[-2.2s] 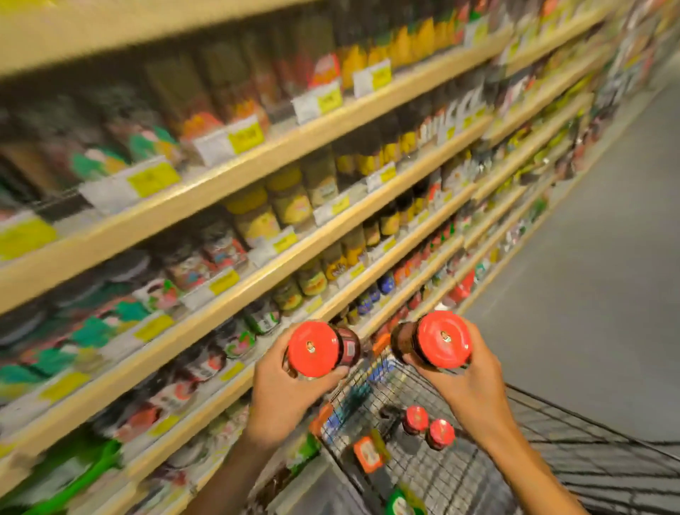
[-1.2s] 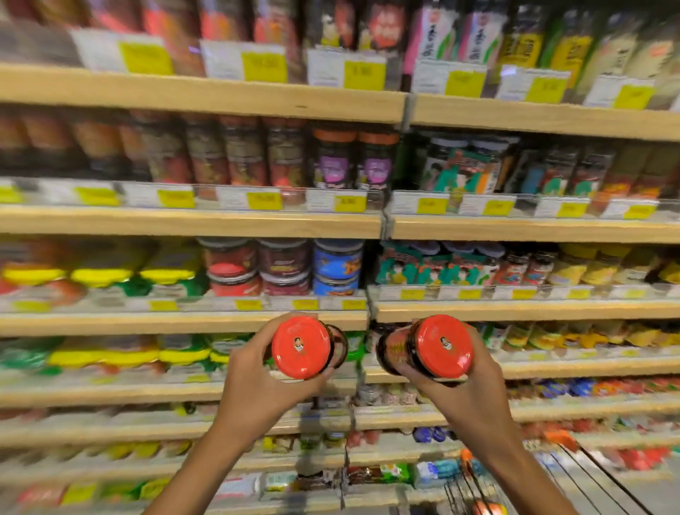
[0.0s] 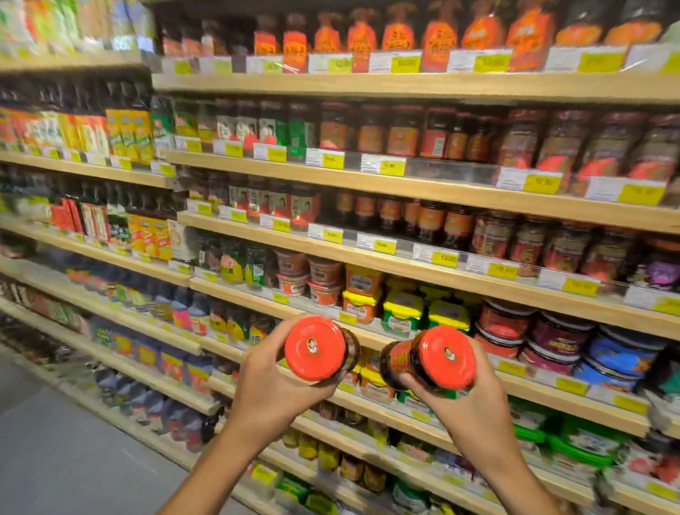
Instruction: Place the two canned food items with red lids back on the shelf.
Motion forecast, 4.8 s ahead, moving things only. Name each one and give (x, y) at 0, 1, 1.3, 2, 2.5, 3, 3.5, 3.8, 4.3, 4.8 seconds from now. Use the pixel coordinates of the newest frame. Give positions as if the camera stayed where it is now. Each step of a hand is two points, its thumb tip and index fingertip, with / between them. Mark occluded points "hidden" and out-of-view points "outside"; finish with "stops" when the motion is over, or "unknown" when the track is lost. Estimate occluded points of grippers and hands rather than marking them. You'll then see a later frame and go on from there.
red-lidded sauce jar: (322, 350) (307, 222) (302, 204) (296, 202) (307, 201) (318, 202) (327, 206) (325, 203) (325, 203) hidden
red-lidded sauce jar: (430, 360) (384, 227) (379, 214) (368, 213) (371, 215) (366, 212) (366, 212) (366, 212) (366, 212) hidden
left hand: (346, 384)/(325, 325) (325, 244)/(307, 209) (319, 225)/(306, 193) (312, 222)/(304, 189) (322, 217)/(314, 187) (333, 214)/(321, 203) (346, 196)/(318, 212) (332, 218)/(315, 216) (374, 252)/(385, 235) (480, 384)/(518, 377)
right hand: (401, 386)/(436, 332) (363, 238)/(396, 214) (360, 222)/(392, 204) (358, 209)/(377, 218) (355, 215)/(381, 206) (367, 215)/(390, 222) (378, 223)/(402, 209) (381, 230)/(401, 214) (411, 270)/(429, 250) (515, 423)/(563, 410)

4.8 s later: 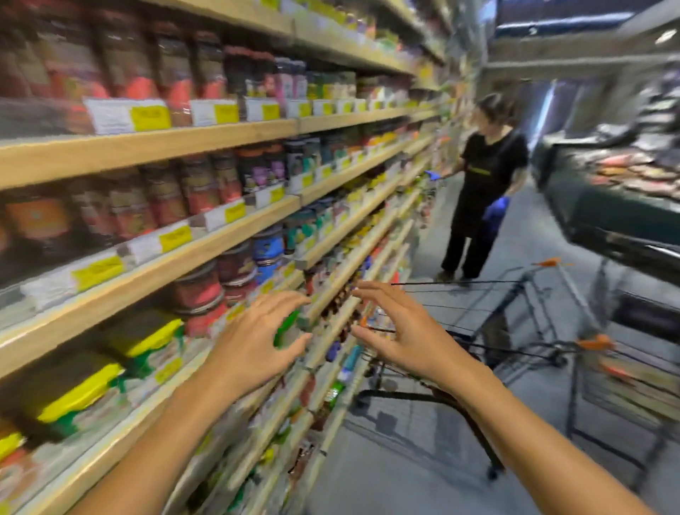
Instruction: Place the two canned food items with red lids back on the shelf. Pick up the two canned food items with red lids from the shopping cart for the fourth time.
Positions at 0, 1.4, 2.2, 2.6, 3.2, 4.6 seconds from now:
red-lidded sauce jar: hidden (425, 331) (425, 331) (425, 331) (425, 331) (444, 324)
left hand: (309, 334)/(308, 303) (454, 311)/(453, 297) (426, 284)/(427, 278) (416, 303)/(414, 296) (409, 331)/(407, 320) (418, 323)/(408, 317)
right hand: (353, 327)/(352, 291) (487, 310)/(488, 293) (451, 276)/(453, 270) (437, 301)/(438, 297) (423, 336)/(427, 324) (438, 325)/(443, 318)

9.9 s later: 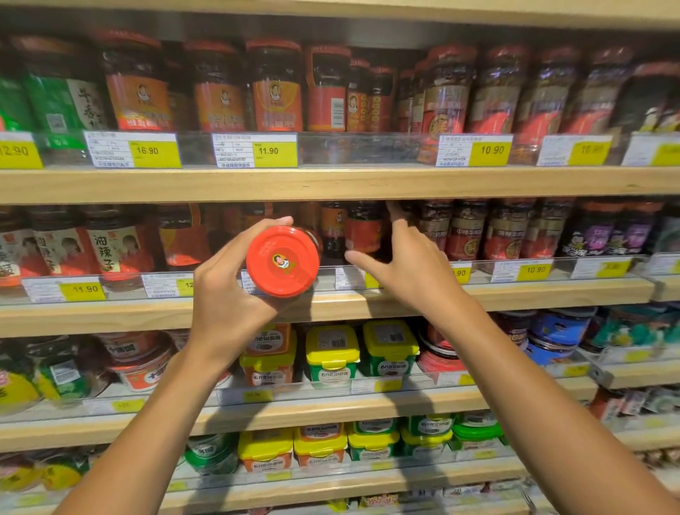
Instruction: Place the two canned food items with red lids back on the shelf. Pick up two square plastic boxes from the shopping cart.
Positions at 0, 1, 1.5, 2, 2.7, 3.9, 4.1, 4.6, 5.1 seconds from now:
red-lidded sauce jar: (284, 259) (306, 233) (303, 233) (303, 233) hidden hidden hidden hidden hidden
left hand: (312, 280)/(283, 222) (323, 246)/(288, 222) (319, 258)/(282, 241) (304, 348)/(307, 291) (550, 437)/(553, 388) outside outside outside outside
right hand: (349, 254)/(389, 241) (402, 330)/(424, 260) (403, 331)/(421, 264) (413, 347)/(425, 287) (655, 489)/(664, 426) outside outside outside outside

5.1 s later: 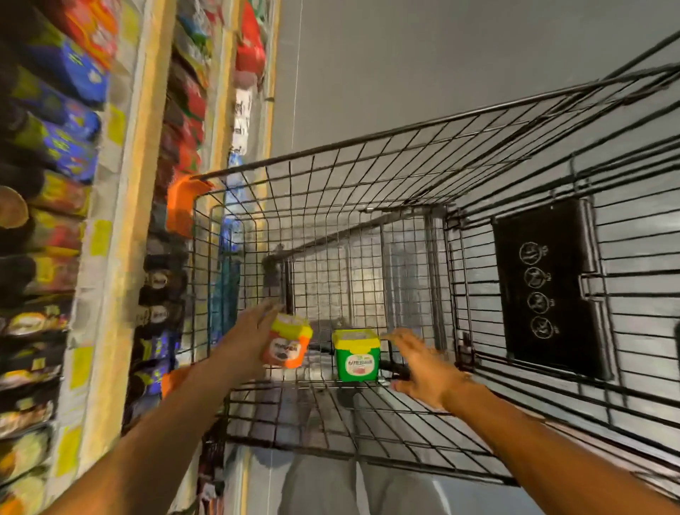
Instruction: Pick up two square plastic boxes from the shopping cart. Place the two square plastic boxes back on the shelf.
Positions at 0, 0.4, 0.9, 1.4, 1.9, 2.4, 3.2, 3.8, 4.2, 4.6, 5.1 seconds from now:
orange square plastic box with yellow lid: (287, 343) (287, 343) (287, 340) (290, 340) (296, 327) hidden hidden hidden hidden hidden hidden
green square plastic box with yellow lid: (357, 356) (357, 356) (357, 353) (354, 352) (372, 328) hidden hidden hidden hidden hidden hidden
left hand: (271, 368)/(278, 301) (273, 363)/(285, 310) (269, 365)/(281, 314) (274, 366)/(282, 314) (288, 360)/(285, 297) unknown
right hand: (392, 381)/(382, 330) (371, 384)/(360, 326) (372, 385)/(357, 331) (371, 378)/(354, 328) (381, 361)/(375, 299) unknown

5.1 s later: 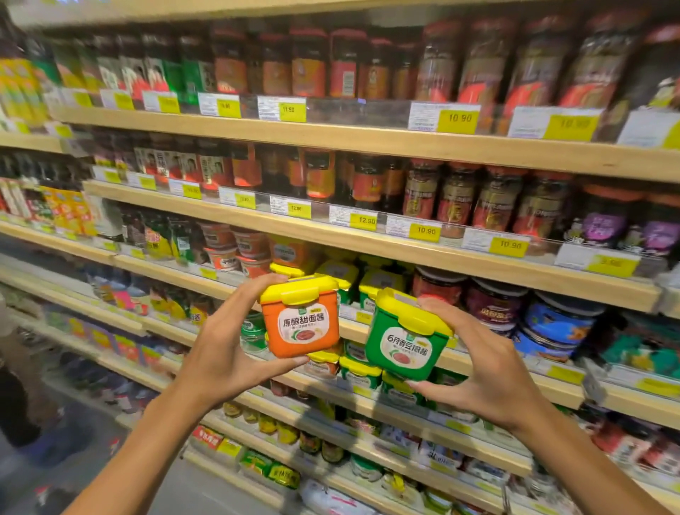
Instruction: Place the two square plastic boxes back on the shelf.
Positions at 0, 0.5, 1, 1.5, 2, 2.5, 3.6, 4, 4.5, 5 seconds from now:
orange square plastic box with yellow lid: (301, 316) (306, 302) (273, 308) (289, 325) (292, 317) (298, 323) (299, 301) (306, 295) (314, 280) (321, 266)
green square plastic box with yellow lid: (408, 334) (388, 307) (356, 315) (361, 295) (367, 279) (379, 273) (356, 272) stops
left hand: (308, 356)/(286, 277) (303, 334)/(297, 269) (267, 337)/(272, 279) (282, 355)/(286, 295) (286, 346)/(290, 287) (290, 353)/(295, 295) (294, 330)/(292, 273) (303, 320)/(300, 268) (310, 305)/(298, 255) (311, 285)/(297, 245)
right hand: (410, 380)/(424, 302) (390, 343)/(403, 283) (355, 347)/(376, 296) (363, 323)/(376, 278) (372, 306)/(379, 262) (388, 295)/(400, 272) (318, 312)/(335, 275) (303, 311)/(333, 271) (309, 295)/(339, 260) (317, 275)/(350, 250)

